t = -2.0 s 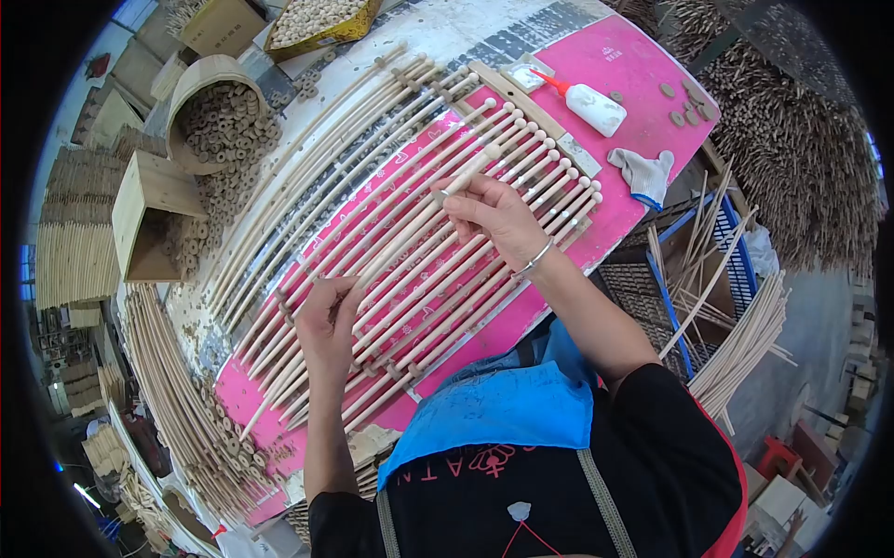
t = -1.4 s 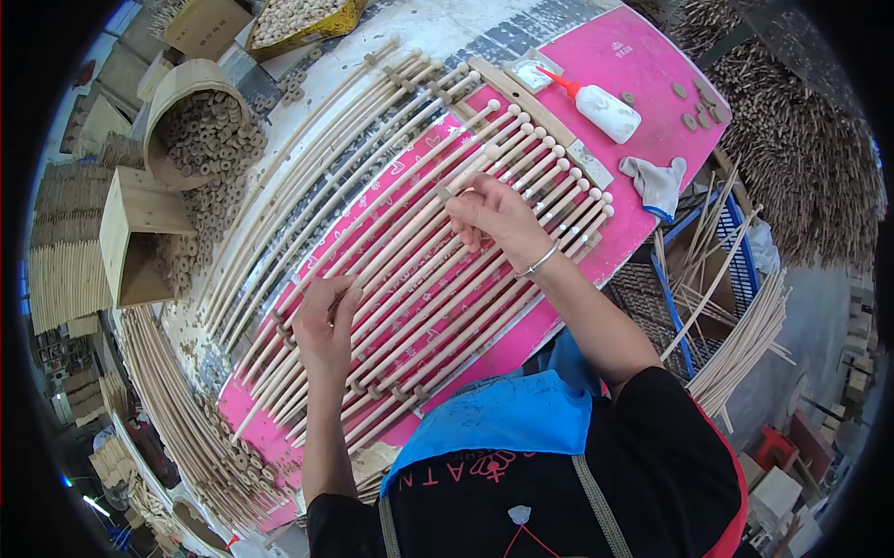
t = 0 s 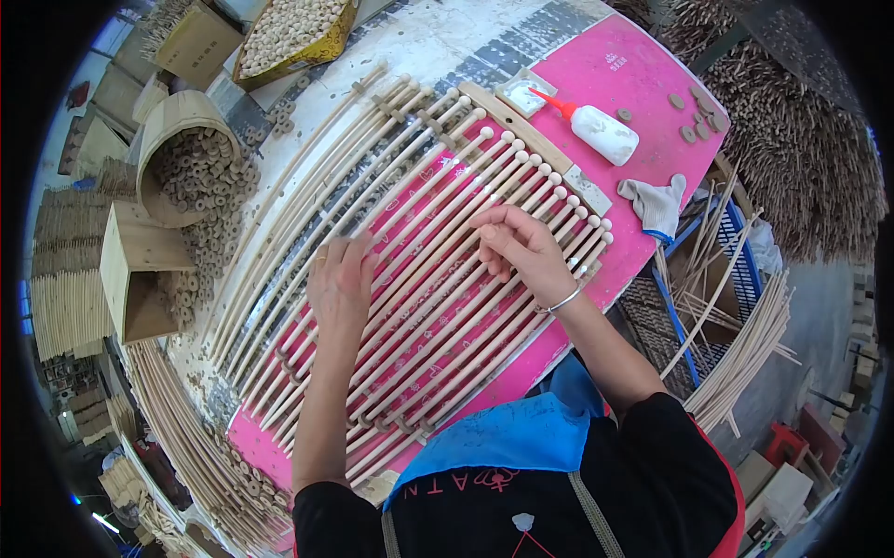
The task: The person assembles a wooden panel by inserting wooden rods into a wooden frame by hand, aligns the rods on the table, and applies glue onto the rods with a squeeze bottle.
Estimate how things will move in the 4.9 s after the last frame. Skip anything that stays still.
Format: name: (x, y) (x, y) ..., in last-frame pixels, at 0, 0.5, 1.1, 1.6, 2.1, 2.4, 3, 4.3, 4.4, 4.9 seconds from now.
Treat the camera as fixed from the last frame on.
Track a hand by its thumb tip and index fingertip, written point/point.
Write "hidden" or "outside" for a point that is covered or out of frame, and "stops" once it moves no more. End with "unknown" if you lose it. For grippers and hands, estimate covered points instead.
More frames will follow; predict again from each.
wooden rod with ball tip and ring: (356, 261) (385, 294) (382, 330) (398, 343) (386, 355) (385, 348) (378, 336) (353, 238) (351, 239) (336, 247)
left hand: (369, 256)/(366, 236) (367, 333)/(376, 303) (372, 390)/(353, 351) (390, 383)/(365, 329) (374, 398)/(373, 368) (373, 389)/(373, 361) (366, 367)/(366, 338) (365, 236)/(366, 220) (367, 240)/(366, 221) (365, 276)/(367, 257)
right hand: (486, 227)/(473, 226) (430, 255)/(413, 264) (435, 290)/(420, 302) (429, 341)/(410, 318) (486, 278)/(460, 252) (481, 274)/(468, 260) (479, 237)/(477, 245) (492, 199)/(480, 198) (493, 203)/(481, 202) (504, 227)/(490, 225)

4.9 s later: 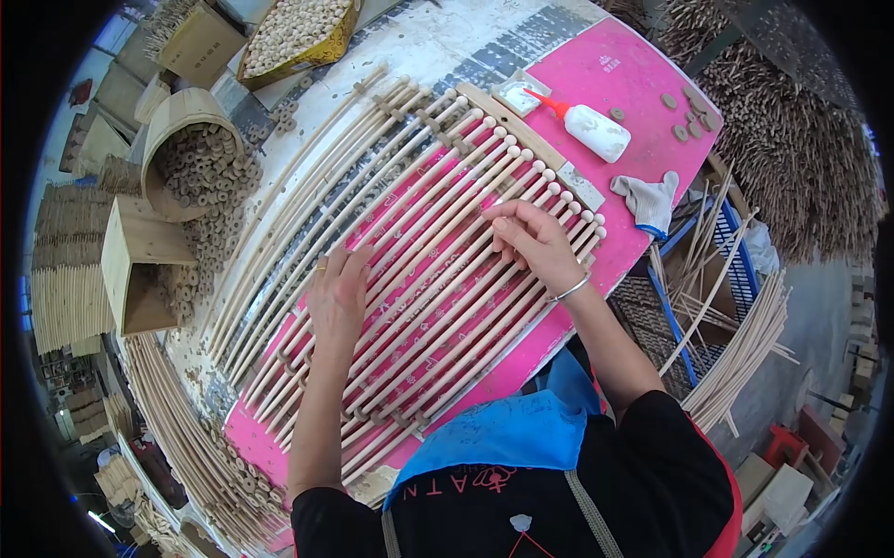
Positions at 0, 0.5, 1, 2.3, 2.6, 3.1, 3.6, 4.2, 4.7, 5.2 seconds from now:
wooden rod with ball tip and ring: (369, 265) (381, 292) (407, 285) (384, 343) (380, 339) (356, 281) (364, 245) (358, 247) stops
left hand: (363, 268)/(365, 249) (362, 325)/(374, 300) (312, 411)/(301, 380) (365, 392)/(359, 365) (362, 382)/(356, 355) (346, 301)/(347, 279) (369, 253)/(373, 232) (364, 260)/(369, 235) (357, 258)/(365, 231) (365, 248)/(367, 228)
right hand: (499, 219)/(485, 218) (456, 248)/(440, 247) (514, 208)/(491, 217) (477, 261)/(465, 254) (473, 253)/(464, 246) (452, 239)/(451, 216) (435, 245)/(425, 220) (439, 232)/(430, 212) (468, 162)/(456, 150) (476, 158)/(465, 144)

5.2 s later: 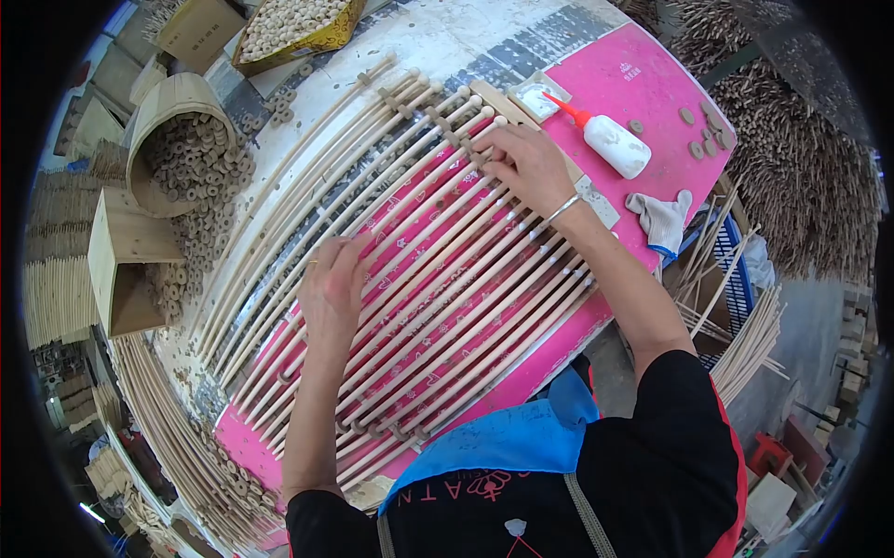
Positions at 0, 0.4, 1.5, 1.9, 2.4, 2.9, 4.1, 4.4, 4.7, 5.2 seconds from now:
wooden rod with ball tip and ring: hidden hidden (378, 270) (378, 270) (378, 270) (378, 270) (373, 306) (385, 337) (390, 335) (388, 376)
left hand: (367, 259)/(369, 238) (361, 249)/(365, 229) (345, 242)/(346, 220) (346, 239)/(350, 221) (340, 236)/(348, 218) (349, 290)/(348, 271) (359, 313)/(348, 306) (372, 372)/(365, 362) (301, 431)/(286, 409) (385, 395)/(352, 350)
right hand: (490, 165)/(479, 149) (480, 145)/(470, 134) (543, 121)/(538, 111) (506, 127)/(500, 117) (458, 134)/(450, 123) (532, 157)/(527, 144) (462, 323)/(454, 311) (452, 286)/(431, 298) (519, 238)/(494, 251) (400, 388)/(376, 359)

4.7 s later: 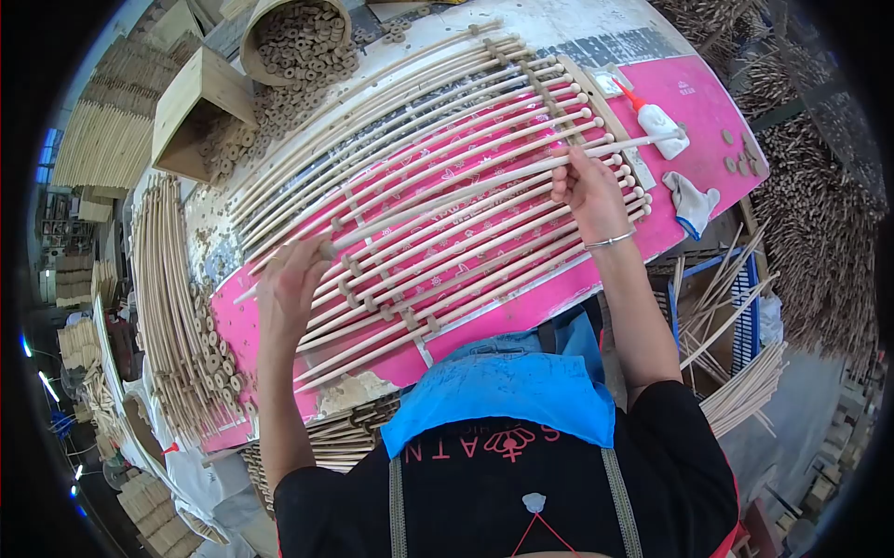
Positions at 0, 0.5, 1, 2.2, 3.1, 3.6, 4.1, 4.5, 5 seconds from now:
wooden rod with ball tip and ring: (447, 199) (428, 234) (423, 243) (409, 242) (416, 155) (423, 149) (412, 154) stops
wooden rod with ball tip and ring: hidden hidden hidden hidden (435, 175) (435, 175) (435, 175) (429, 178) (458, 205)
left hand: (324, 264)/(321, 236) (425, 245)/(419, 182) (407, 260)/(420, 232) (391, 260)/(402, 238) (429, 144)/(437, 131) (447, 133)/(453, 122) (448, 144)/(456, 120) (441, 175)/(452, 158) (367, 243)/(363, 203)
right hand: (577, 148)/(555, 155) (447, 232)/(430, 210) (503, 185)/(491, 176) (523, 172)/(514, 171) (565, 132)/(554, 138) (579, 147)/(566, 144) (582, 165)/(569, 162) (573, 182)/(558, 178) (553, 162)/(534, 177)

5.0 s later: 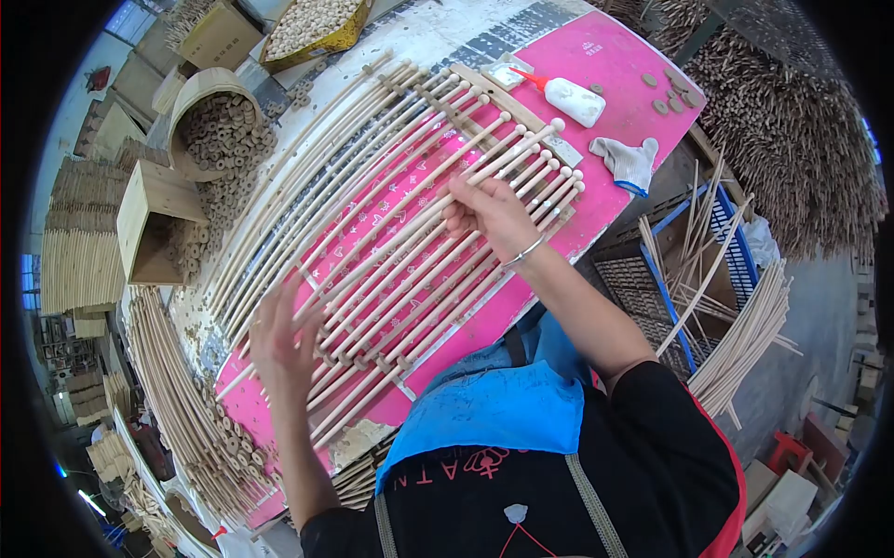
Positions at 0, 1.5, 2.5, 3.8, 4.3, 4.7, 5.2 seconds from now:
wooden rod with ball tip and ring: (390, 247) (349, 359) (366, 331) (339, 184) (343, 183) (342, 197) (342, 197)
left hand: (313, 310)/(297, 277) (347, 421)/(338, 388) (362, 376)/(353, 343) (351, 159)/(357, 139) (356, 158)/(361, 141) (357, 158)/(356, 132) (362, 243)/(370, 221)
right hand: (454, 179)/(442, 200) (367, 319)/(348, 301) (440, 265)/(425, 255) (470, 170)/(462, 169) (476, 173)/(467, 170) (492, 184)/(482, 181) (482, 204)/(469, 199)

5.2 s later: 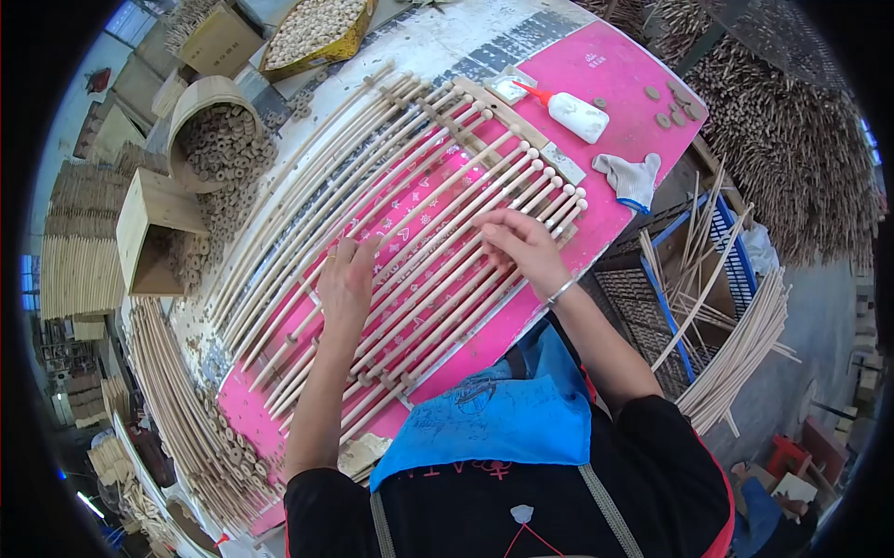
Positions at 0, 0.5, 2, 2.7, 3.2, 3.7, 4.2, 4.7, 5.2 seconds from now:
wooden rod with ball tip and ring: (370, 254) (394, 273) (380, 306) (377, 301) (379, 249) (376, 232) (378, 227) (371, 225) (368, 224)
left hand: (365, 262)/(374, 239) (313, 362)/(295, 323) (366, 336)/(366, 307) (363, 325)/(364, 301) (372, 260)/(379, 239) (380, 230)/(388, 210) (379, 229)/(386, 207) (374, 232)/(384, 210) (381, 234)/(383, 208)
right hand: (487, 226)/(474, 220) (448, 217)/(435, 230) (458, 217)/(449, 210) (466, 213)/(464, 218) (471, 158)/(481, 177) (514, 172)/(512, 176) (485, 158)/(480, 144) (471, 151)/(467, 140) (478, 148)/(475, 137)

